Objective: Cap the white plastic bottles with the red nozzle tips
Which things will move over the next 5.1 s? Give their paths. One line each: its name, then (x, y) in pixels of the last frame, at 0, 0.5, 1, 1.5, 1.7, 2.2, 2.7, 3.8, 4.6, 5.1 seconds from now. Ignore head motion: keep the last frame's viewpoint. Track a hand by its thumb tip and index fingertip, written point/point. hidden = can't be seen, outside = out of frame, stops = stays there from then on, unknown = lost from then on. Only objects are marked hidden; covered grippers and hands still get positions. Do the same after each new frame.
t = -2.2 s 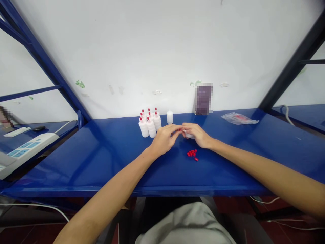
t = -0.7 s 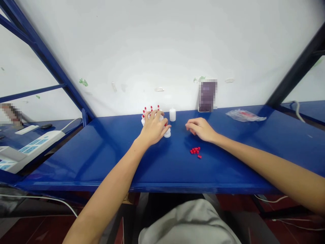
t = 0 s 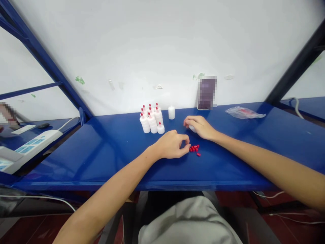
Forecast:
white plastic nozzle bottle piece: (192, 127) (191, 128) (191, 129) (192, 132) (191, 135) (171, 129) (153, 124) hidden hidden hidden
white plastic nozzle bottle piece: hidden hidden hidden hidden hidden hidden hidden (190, 133) (188, 134) (159, 120)
left hand: (189, 146)/(187, 147) (193, 152)/(194, 149) (191, 150)/(194, 147) (186, 130)/(186, 128) (186, 132)/(187, 130) (187, 134)/(189, 133) (155, 119)/(157, 120) (189, 127)/(186, 127) (185, 131)/(187, 130) (159, 115)/(156, 116)
right hand: (186, 121)/(185, 128) (184, 124)/(191, 134) (185, 122)/(186, 125) (186, 122)/(188, 133) (183, 127)/(185, 136) (182, 129)/(183, 134) (182, 128)/(183, 130) (185, 124)/(182, 121) (184, 129)/(180, 122) (184, 126)/(183, 124)

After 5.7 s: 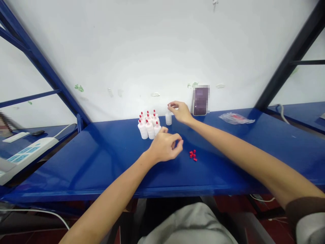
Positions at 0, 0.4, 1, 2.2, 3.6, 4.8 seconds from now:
white plastic bottle: (169, 119) (169, 118) (190, 127) (187, 130) hidden (189, 132)
left hand: (181, 142)/(180, 145) (186, 150)/(187, 151) (186, 155)/(195, 150) (188, 152)/(191, 150) (183, 138)/(183, 137) (165, 125)/(167, 124)
right hand: (169, 108)/(168, 107) (168, 110)/(166, 111) (187, 118)/(191, 124) (184, 132)/(182, 133) (179, 135)/(186, 142) (182, 125)/(182, 131)

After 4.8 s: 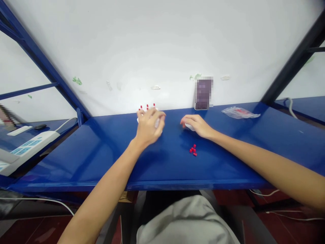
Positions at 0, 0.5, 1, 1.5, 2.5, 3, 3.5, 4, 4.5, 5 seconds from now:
white plastic bottle: (189, 126) hidden hidden hidden hidden hidden (188, 135) (187, 134) (187, 136) (188, 128)
white plastic nozzle bottle piece: hidden hidden hidden hidden (172, 128) hidden hidden hidden hidden (165, 129)
left hand: (165, 119)/(167, 118) (191, 154)/(192, 148) (190, 149)/(191, 148) (183, 131)/(184, 130) (170, 126)/(170, 127) (168, 126)/(169, 122) (185, 131)/(180, 130) (184, 130)/(180, 129) (184, 133)/(183, 129) (166, 117)/(165, 116)
right hand: (182, 120)/(182, 126) (183, 120)/(184, 127) (182, 121)/(185, 129) (181, 128)/(185, 137) (181, 124)/(182, 128) (182, 124)/(182, 130) (179, 127)/(179, 132) (179, 129)/(178, 131) (182, 133)/(178, 134) (183, 122)/(178, 123)

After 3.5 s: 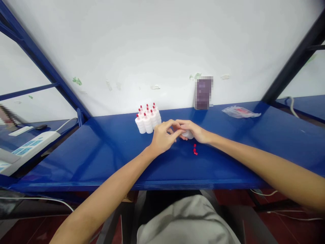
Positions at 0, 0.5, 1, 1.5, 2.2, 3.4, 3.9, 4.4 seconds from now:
white plastic bottle: (187, 134) (187, 134) (187, 136) (188, 127) hidden (184, 130) stops
left hand: (185, 130)/(180, 130) (184, 130)/(180, 128) (184, 133)/(183, 128) (166, 116)/(165, 116) (171, 126)/(171, 127) (182, 127)/(183, 125) (182, 131)/(184, 130) (182, 129)/(183, 126)
right hand: (179, 127)/(178, 132) (179, 129)/(178, 131) (182, 132)/(178, 134) (183, 121)/(178, 123) (184, 123)/(183, 127) (180, 118)/(182, 132) (179, 126)/(182, 132) (180, 123)/(179, 128)

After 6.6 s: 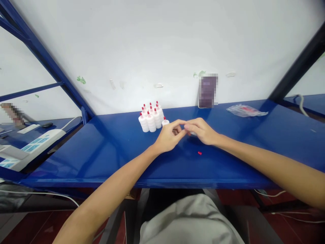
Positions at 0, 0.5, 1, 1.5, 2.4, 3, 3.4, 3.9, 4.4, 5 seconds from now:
white plastic nozzle bottle piece: hidden hidden hidden hidden hidden (193, 127) (189, 128) (187, 130) (162, 112) (158, 110)
red nozzle tip: (189, 134) (181, 123) (164, 116) stops
red nozzle tip: (200, 153) (200, 153) (200, 153) (199, 154) (182, 127) hidden hidden hidden (160, 106) (157, 102)
left hand: (189, 130)/(190, 127) (184, 124)/(183, 123) (166, 116)/(165, 114) (200, 156)/(200, 155) (182, 129)/(185, 128) (182, 131)/(185, 129) (184, 134)/(186, 129) (185, 133)/(187, 130) (164, 106)/(162, 107) (150, 106)/(154, 105)
right hand: (184, 126)/(191, 136) (185, 122)/(184, 128) (187, 123)/(188, 127) (183, 119)/(186, 128) (182, 128)/(189, 133) (181, 128)/(192, 132) (179, 130)/(182, 129) (179, 130)/(181, 128) (187, 119)/(186, 123) (184, 121)/(185, 121)

